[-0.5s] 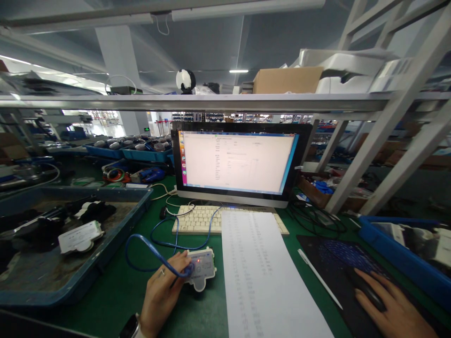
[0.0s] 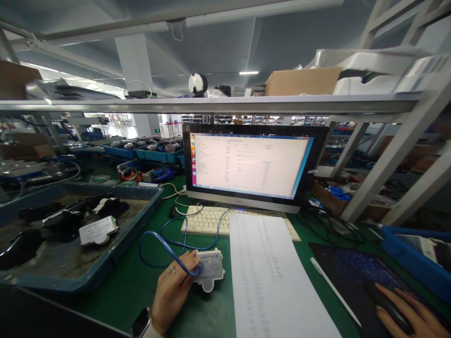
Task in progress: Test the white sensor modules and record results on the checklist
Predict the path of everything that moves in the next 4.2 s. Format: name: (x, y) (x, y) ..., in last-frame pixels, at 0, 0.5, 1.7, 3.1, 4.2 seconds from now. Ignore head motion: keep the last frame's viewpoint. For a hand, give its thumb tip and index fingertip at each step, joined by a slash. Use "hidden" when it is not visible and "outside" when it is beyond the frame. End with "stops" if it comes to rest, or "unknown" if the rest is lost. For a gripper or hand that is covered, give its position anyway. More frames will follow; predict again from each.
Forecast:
blue cable with probe: (195, 270) (164, 256) (168, 267) stops
white pen: (335, 291) (335, 291) (329, 281) (312, 290) (329, 294)
left hand: (193, 271)/(200, 262) (166, 265)/(164, 248) outside/(250, 334) outside/(250, 333) outside/(247, 328)

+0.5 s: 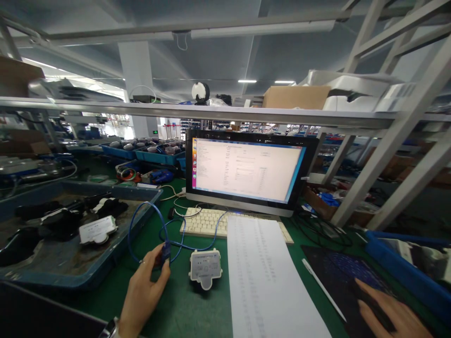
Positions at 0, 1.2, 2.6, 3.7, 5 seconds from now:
blue cable with probe: (166, 253) (169, 266) stops
white pen: (323, 288) (318, 278) (303, 288) (318, 290) (313, 287)
left hand: (168, 263)/(166, 246) outside/(245, 328) outside/(246, 327) (234, 337)/(244, 322) (184, 292)/(187, 280)
right hand: (361, 301)/(352, 281) (287, 267)/(285, 268) (281, 281)/(290, 293) (290, 275)/(300, 290) (287, 271)/(294, 290)

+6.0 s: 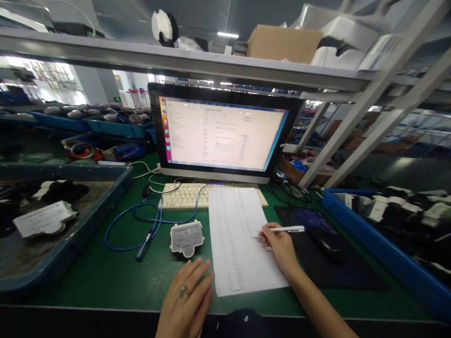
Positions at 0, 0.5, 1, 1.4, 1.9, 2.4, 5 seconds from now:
white pen: (282, 229) (277, 237) (279, 239) stops
left hand: (204, 287)/(215, 273) (226, 292)/(232, 284) stops
right hand: (261, 225)/(264, 229) (259, 236)/(265, 244) (260, 236)/(266, 245) (261, 236)/(267, 244) (262, 237)/(269, 244) (263, 236)/(269, 244) (370, 205)/(373, 200)

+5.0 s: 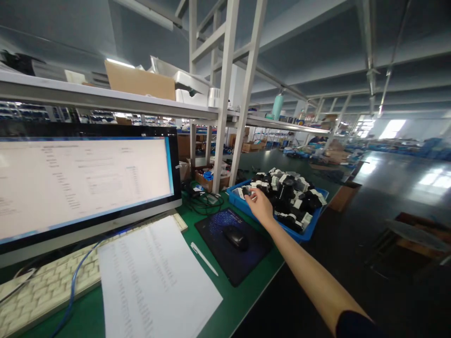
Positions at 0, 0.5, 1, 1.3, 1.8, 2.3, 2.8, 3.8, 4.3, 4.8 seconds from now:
white sensor module: hidden (256, 183) (178, 238) outside outside outside outside outside stops
right hand: (246, 197)/(248, 191) (258, 184)/(254, 177) (184, 227)/(187, 217) outside outside/(68, 324) outside/(63, 326) outside/(72, 322) outside/(70, 322) stops

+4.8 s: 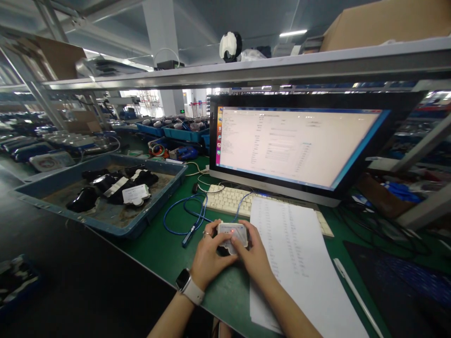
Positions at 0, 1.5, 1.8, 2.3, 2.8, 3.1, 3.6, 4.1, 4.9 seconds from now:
blue cable with probe: (189, 235) (189, 235) (189, 235) (189, 235) (189, 235) (189, 235) (189, 233) (195, 213) (221, 224)
left hand: (234, 254)/(231, 237) (233, 252)/(221, 223) (233, 252)/(220, 220) (233, 252)/(220, 220) (234, 251)/(221, 220) (233, 251)/(220, 220) (199, 240)/(196, 232) (200, 221)/(196, 216) (221, 231)/(218, 219)
right hand: (235, 236)/(238, 223) (234, 237)/(238, 223) (235, 237)/(238, 223) (235, 236)/(238, 223) (234, 237)/(239, 224) (234, 237)/(238, 223) (245, 229)/(239, 221) stops

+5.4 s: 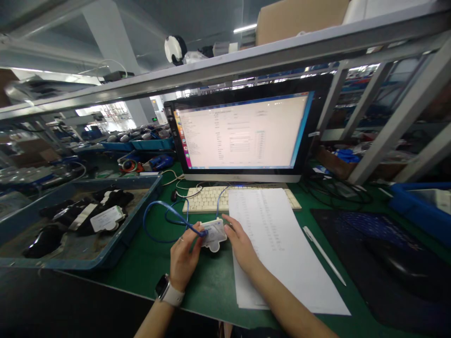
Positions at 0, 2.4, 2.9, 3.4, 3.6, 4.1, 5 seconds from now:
blue cable with probe: (199, 233) (205, 233) (206, 233) (172, 241) (168, 254) (173, 254) (173, 254)
white pen: (324, 254) (324, 254) (324, 254) (318, 252) (313, 251) (353, 276) (300, 248)
left hand: (200, 238)/(202, 229) (198, 240)/(204, 231) (198, 240)/(203, 231) (174, 249)/(172, 233) (165, 255)/(168, 242) (235, 300)/(243, 296) (238, 301)/(249, 296)

